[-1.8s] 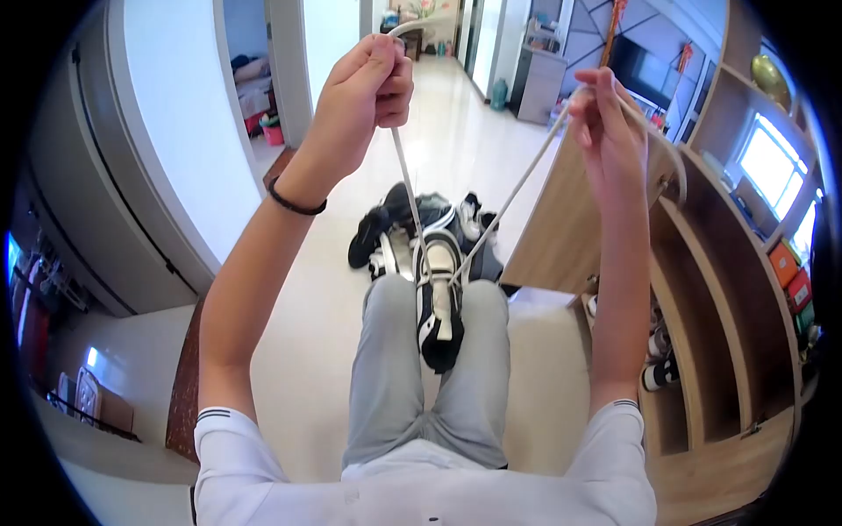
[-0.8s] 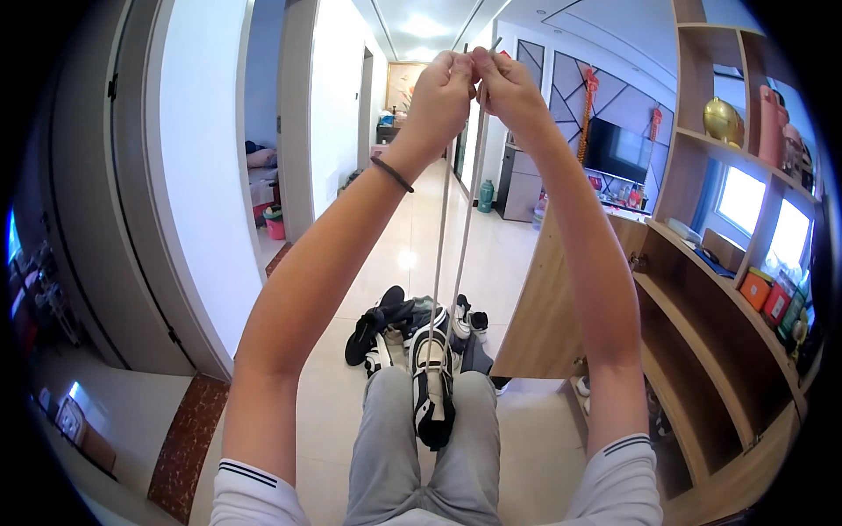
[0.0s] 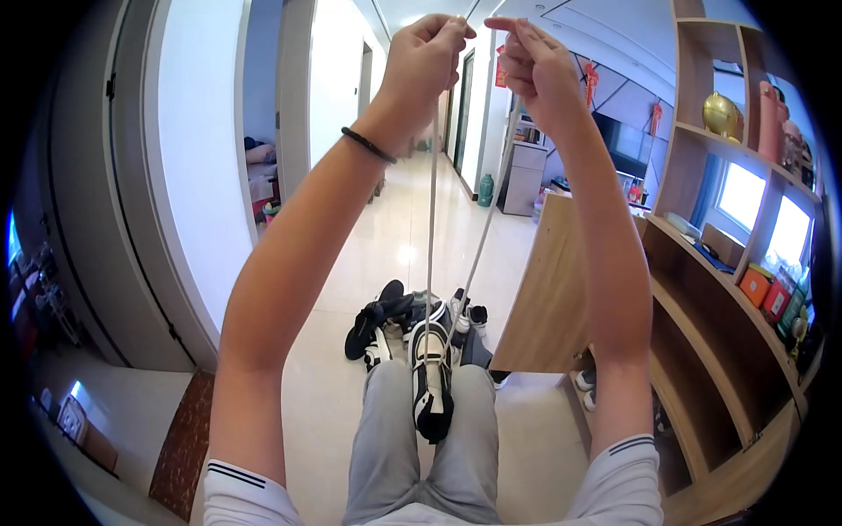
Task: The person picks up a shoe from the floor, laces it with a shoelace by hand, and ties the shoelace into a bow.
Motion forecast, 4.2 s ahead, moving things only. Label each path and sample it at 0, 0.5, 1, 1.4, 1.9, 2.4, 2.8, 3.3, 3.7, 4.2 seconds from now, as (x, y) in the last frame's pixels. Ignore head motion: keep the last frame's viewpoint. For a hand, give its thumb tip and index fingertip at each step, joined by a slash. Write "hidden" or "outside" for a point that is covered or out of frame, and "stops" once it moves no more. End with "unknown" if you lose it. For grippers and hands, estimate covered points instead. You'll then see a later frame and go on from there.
white shoelace: (437, 316) (436, 336) (436, 357) (433, 365) (432, 377) (442, 405) stops

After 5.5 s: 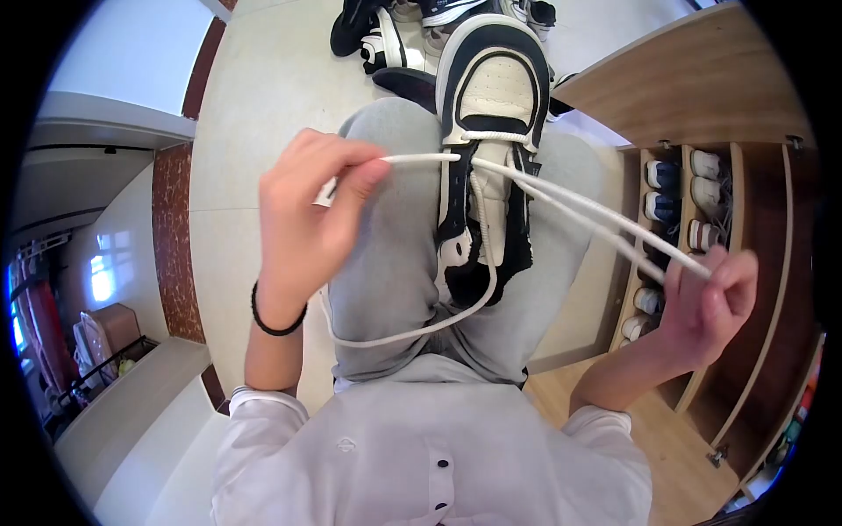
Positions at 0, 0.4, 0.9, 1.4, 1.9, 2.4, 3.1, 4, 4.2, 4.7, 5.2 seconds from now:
black and white sneaker: (489, 158) (489, 158) (489, 158) (489, 157) (491, 161) (494, 165) (498, 151) (502, 144) (500, 143) (501, 143) (507, 147)
white shoelace: (484, 167) (480, 160) (474, 158) (482, 157) (483, 163) (495, 182) (477, 268) (477, 277) (478, 280) (480, 281) (504, 174)
left hand: (383, 171)/(379, 163) (213, 191)/(225, 191) (226, 221)/(233, 223) (261, 243)/(261, 234) (335, 317)/(343, 300) (297, 293)/(309, 276) (505, 180)/(520, 166) (507, 175)/(525, 159) (511, 171)/(526, 164) (511, 169)/(527, 161) (505, 176)/(513, 167)
right hand: (703, 298)/(711, 257) (621, 174)/(623, 97) (506, 166)/(480, 132) (513, 161)/(520, 133) (542, 189)/(539, 153) (525, 193)/(538, 166) (542, 182)/(540, 168) (546, 173)/(541, 164) (551, 162)/(547, 161) (606, 143)/(592, 148) (608, 145)/(604, 147)

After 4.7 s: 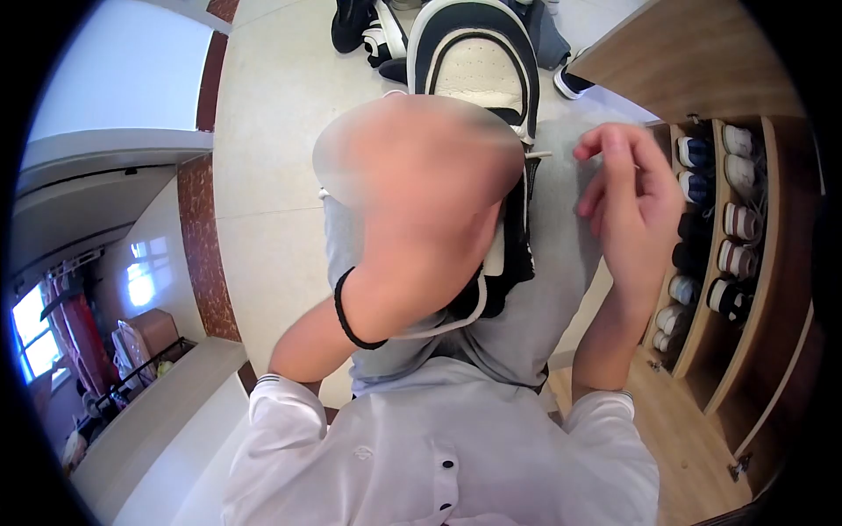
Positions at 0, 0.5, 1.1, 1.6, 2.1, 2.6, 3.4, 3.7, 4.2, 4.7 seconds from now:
black and white sneaker: (476, 145) (486, 147) (490, 155) (486, 155) (485, 158) (478, 167) (473, 167) (477, 162) (464, 172) (459, 165)
white shoelace: (482, 289) (508, 168) (517, 164) (502, 146) (502, 142) (500, 131) (516, 128) (514, 130) stops
left hand: (492, 174)/(504, 165) (486, 183)/(490, 173) (488, 227)/(480, 223) (499, 267)/(508, 248) (456, 267)/(480, 237) (469, 307)/(505, 281) (476, 321)/(484, 305) (476, 307)/(488, 288) (445, 246)/(427, 192) (419, 236)/(424, 187)
right hand: (608, 131)/(593, 138) (611, 134)/(608, 135) (700, 196)/(691, 195) (597, 193)/(588, 192) (551, 214)/(542, 214) (637, 224)/(631, 217) (668, 187)/(660, 159) (581, 206)/(568, 147) (485, 216)/(494, 200) (455, 211)/(457, 203)

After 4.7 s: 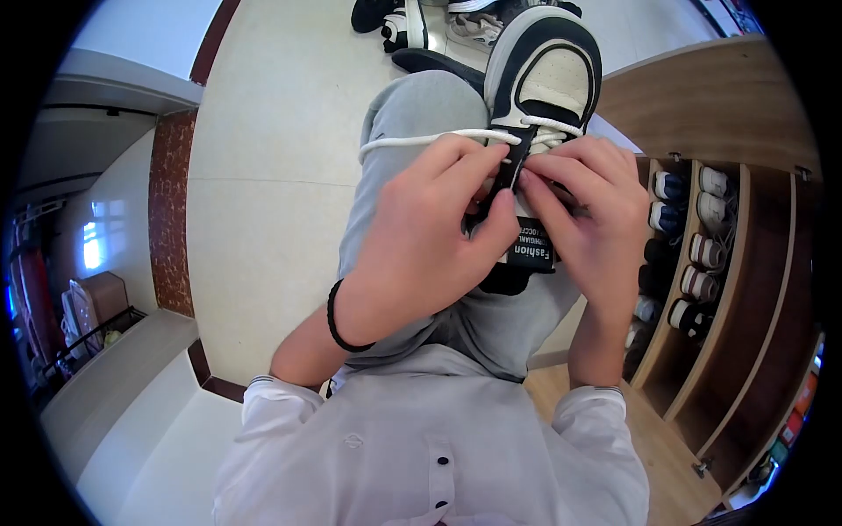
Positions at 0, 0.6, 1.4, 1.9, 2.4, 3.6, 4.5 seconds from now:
white shoelace: (542, 135) (537, 151) (530, 148) (511, 138) (524, 142) (506, 141) (561, 149)
left hand: (494, 195)/(510, 151) (405, 150)/(401, 149) (294, 180)/(293, 173) (304, 206)/(305, 204) (348, 159)/(354, 130) (168, 236)/(185, 206) (545, 180)/(558, 166)
right hand: (528, 180)/(536, 171) (582, 216)/(596, 177) (625, 149)/(633, 131) (543, 173)/(552, 161) (571, 181)/(575, 152) (556, 195)/(586, 165) (579, 198)/(579, 170)

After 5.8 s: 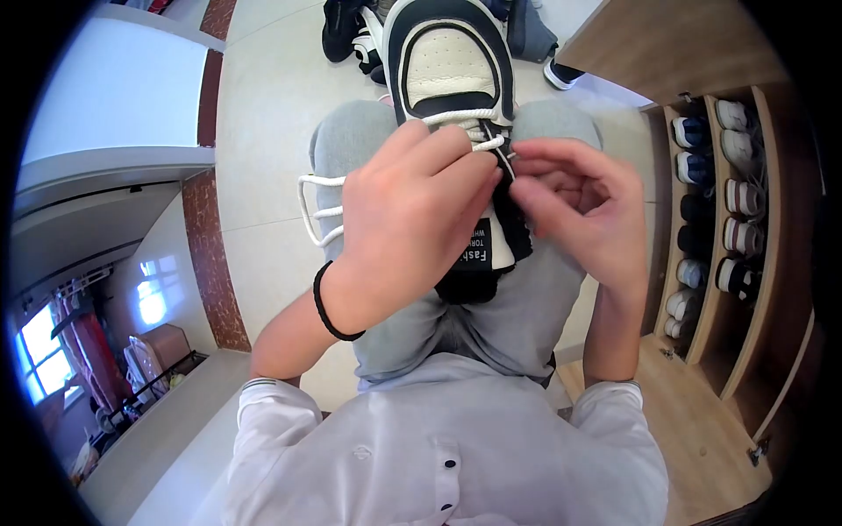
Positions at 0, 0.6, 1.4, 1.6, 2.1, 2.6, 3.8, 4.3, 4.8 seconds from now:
white shoelace: (474, 134) (463, 154) (475, 144) (478, 140) (485, 129) (474, 147) (442, 155) (443, 150) (435, 151)
left hand: (481, 178)/(479, 176) (408, 180)/(409, 147) (384, 182)/(398, 143) (399, 185)/(411, 139) (434, 275)/(461, 236) (460, 303)/(476, 287) (438, 304)/(456, 269) (429, 287)/(466, 248) (452, 257)/(477, 237)
right hand: (518, 186)/(513, 148) (622, 140)/(598, 133) (589, 179)/(588, 188) (588, 194)/(588, 201) (640, 195)/(634, 190) (674, 169)/(673, 151) (478, 188)/(481, 175) (476, 183)/(478, 170) (467, 182)/(466, 166)

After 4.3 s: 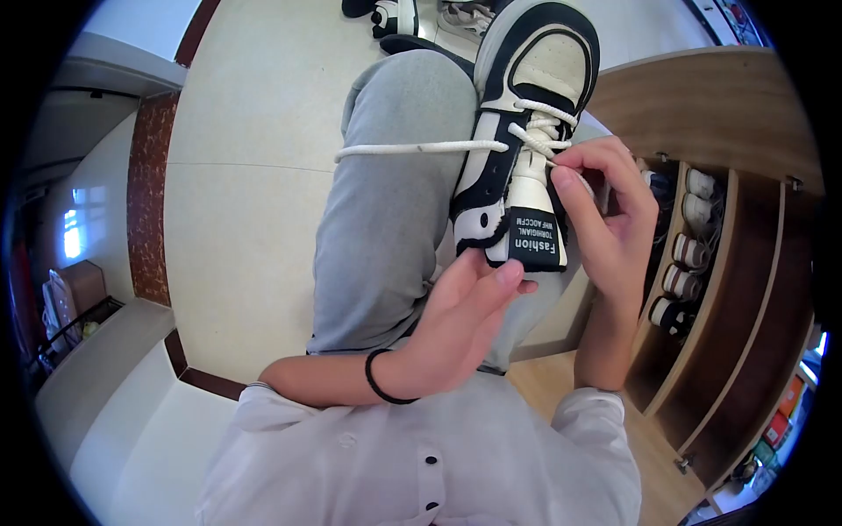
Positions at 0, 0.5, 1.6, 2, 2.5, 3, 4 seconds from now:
left hand: (498, 259)/(526, 231) (515, 236)/(537, 223) (525, 230)/(540, 252) (520, 239)/(539, 235) (524, 237)/(539, 243) (499, 215)/(528, 220) (511, 175)/(535, 182)
right hand: (555, 176)/(560, 166) (553, 173)/(560, 160) (548, 176)/(553, 162) (545, 171)/(551, 166) (537, 165)/(545, 166) (532, 173)/(542, 157) (551, 176)/(553, 162)

